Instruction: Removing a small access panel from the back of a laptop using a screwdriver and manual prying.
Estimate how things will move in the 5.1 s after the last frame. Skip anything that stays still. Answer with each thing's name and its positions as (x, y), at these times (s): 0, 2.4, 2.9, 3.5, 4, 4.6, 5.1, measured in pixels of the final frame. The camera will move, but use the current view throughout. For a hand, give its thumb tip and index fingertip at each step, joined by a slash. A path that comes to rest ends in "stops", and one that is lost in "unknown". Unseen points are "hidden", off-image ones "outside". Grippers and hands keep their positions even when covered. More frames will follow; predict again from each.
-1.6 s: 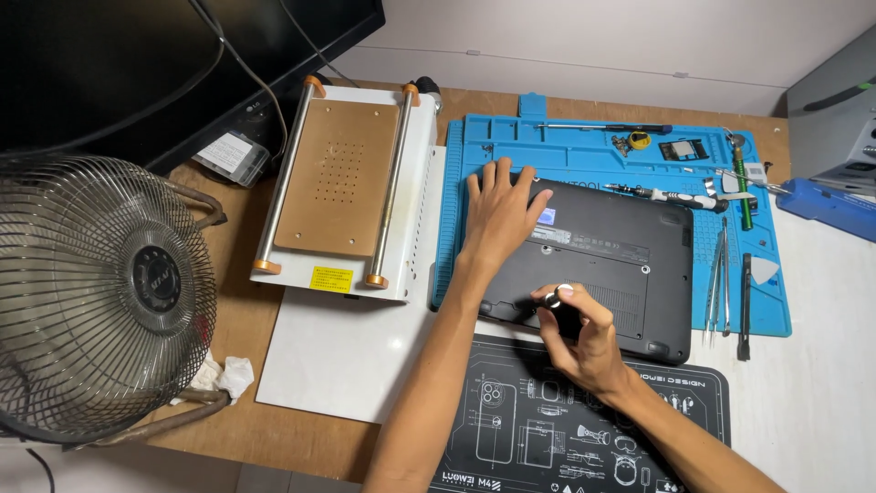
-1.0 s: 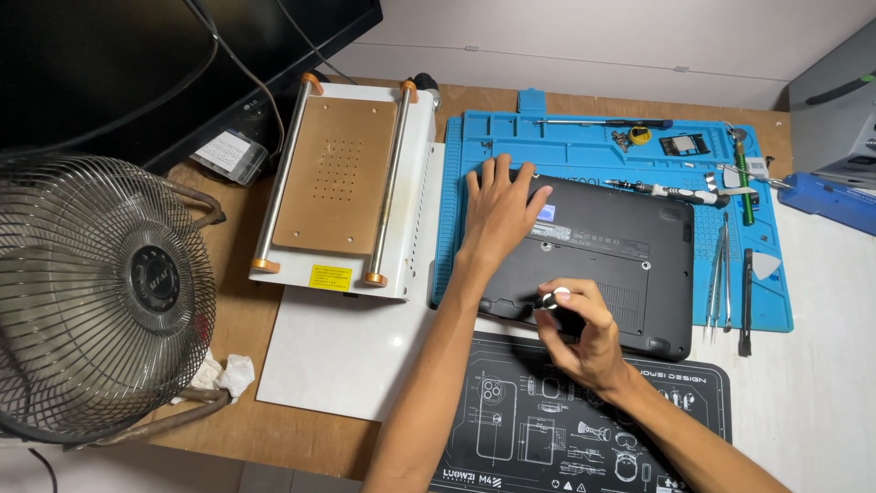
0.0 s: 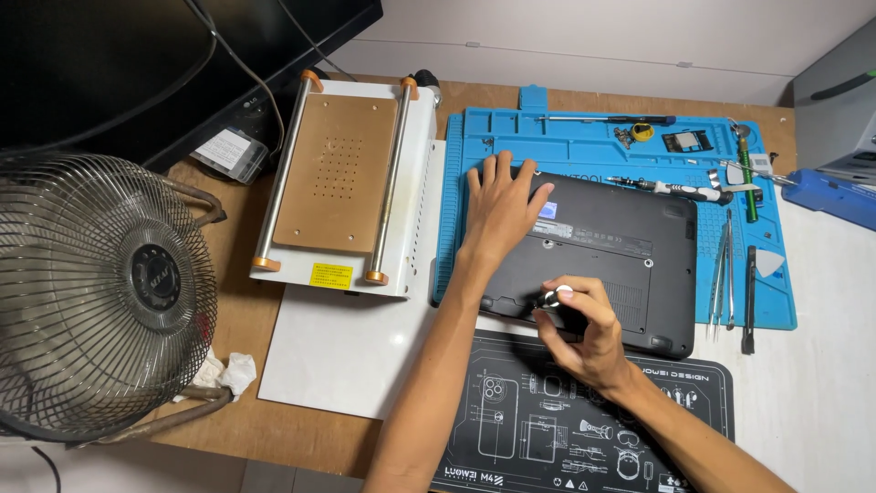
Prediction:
left hand: (548, 187)/(530, 170) (357, 74)/(335, 57) unknown

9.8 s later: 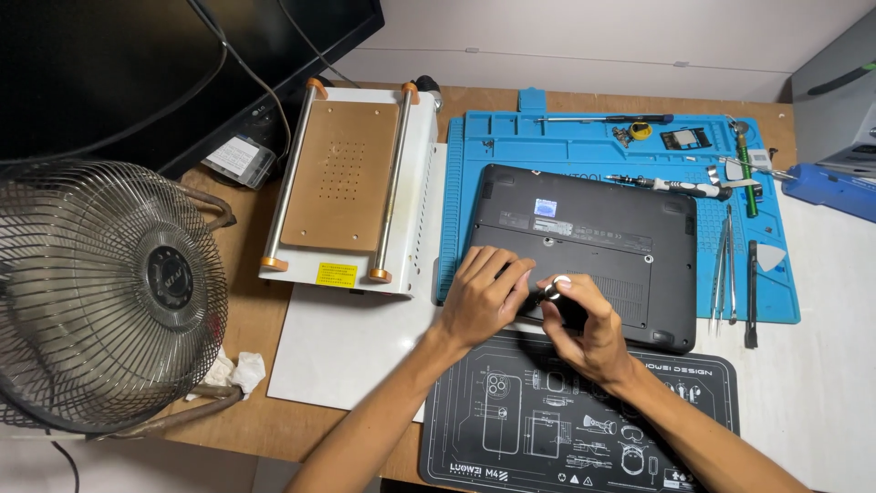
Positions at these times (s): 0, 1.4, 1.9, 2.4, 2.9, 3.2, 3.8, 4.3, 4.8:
dark precision screwdriver with silver cap: (550, 290) (571, 286) (577, 289) (576, 295) (605, 297) (679, 312) (657, 328) (693, 319) (677, 319)
left hand: (524, 270)/(532, 269) (538, 304)/(537, 295) (538, 288)/(536, 289) (538, 283)/(533, 288) (542, 281)/(539, 282) (547, 282)/(543, 280) (550, 283)/(549, 280) (550, 282)/(546, 280) (538, 277)/(537, 276)
right hand: (541, 307)/(557, 286) (561, 299)/(597, 283) (567, 295)/(609, 286) (561, 296)/(582, 277) (582, 295)/(608, 284) (655, 312)/(719, 322) (634, 325)/(693, 329) (676, 327)/(724, 321) (660, 320)/(707, 322)

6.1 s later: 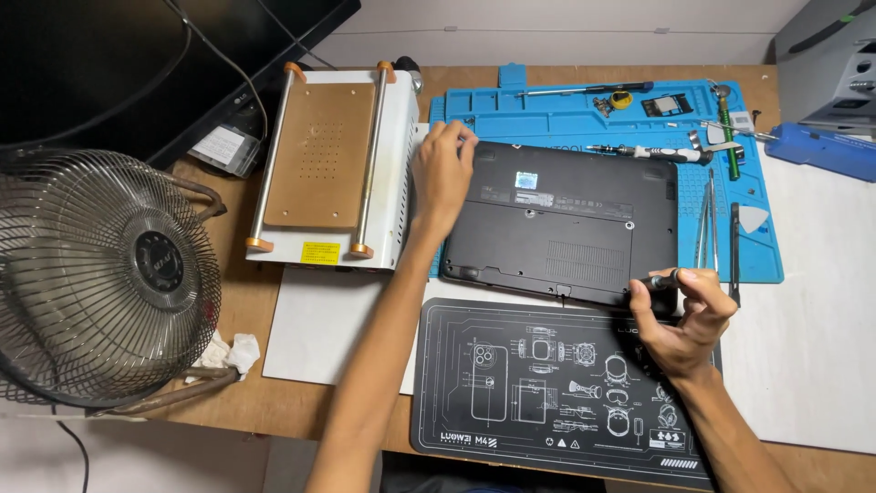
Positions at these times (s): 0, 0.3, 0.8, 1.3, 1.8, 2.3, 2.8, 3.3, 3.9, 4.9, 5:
left hand: (471, 141)/(471, 147) (462, 126)/(468, 127) (462, 135)/(467, 126) (465, 136)/(468, 129) (468, 136)/(469, 133) stops
right hand: (635, 285)/(682, 282) (636, 286)/(686, 279) (629, 289)/(677, 290) (643, 288)/(683, 283) (645, 287)/(686, 281) (654, 283)/(692, 271) (645, 284)/(687, 276) stops

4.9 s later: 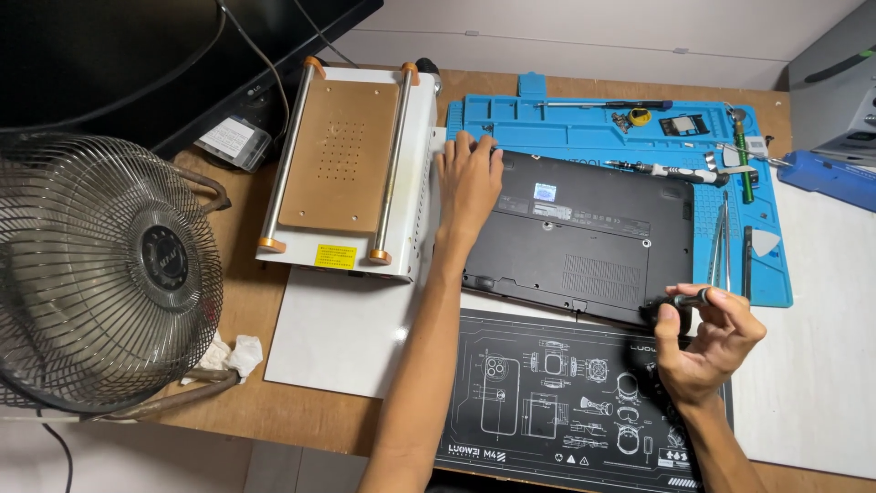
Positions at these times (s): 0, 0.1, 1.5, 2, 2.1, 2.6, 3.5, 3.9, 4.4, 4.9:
left hand: (498, 152)/(492, 148) (499, 152)/(492, 148) (505, 155)/(498, 148) (509, 155)/(502, 146) (512, 156)/(504, 146) (513, 156)/(505, 148) (636, 265)/(636, 271) (648, 294)/(646, 294) (656, 296)/(662, 294) (656, 293)/(663, 295)

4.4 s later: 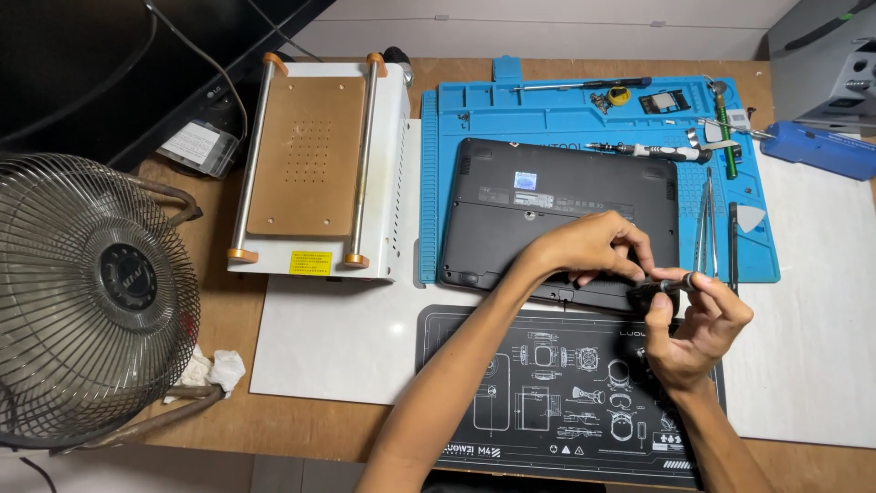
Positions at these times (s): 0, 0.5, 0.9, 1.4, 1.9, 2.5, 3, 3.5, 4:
dark precision screwdriver with silver cap: (667, 285) (665, 285) (667, 285) (665, 286) (664, 286) (664, 286) (666, 284) (683, 289) (697, 289)
right hand: (660, 296)/(698, 284) (657, 294)/(698, 285) (657, 295)/(697, 283) (656, 294)/(695, 284) (654, 293)/(698, 283) (654, 295)/(698, 285) (653, 294)/(697, 280) (673, 297)/(724, 294) (684, 293)/(740, 297)

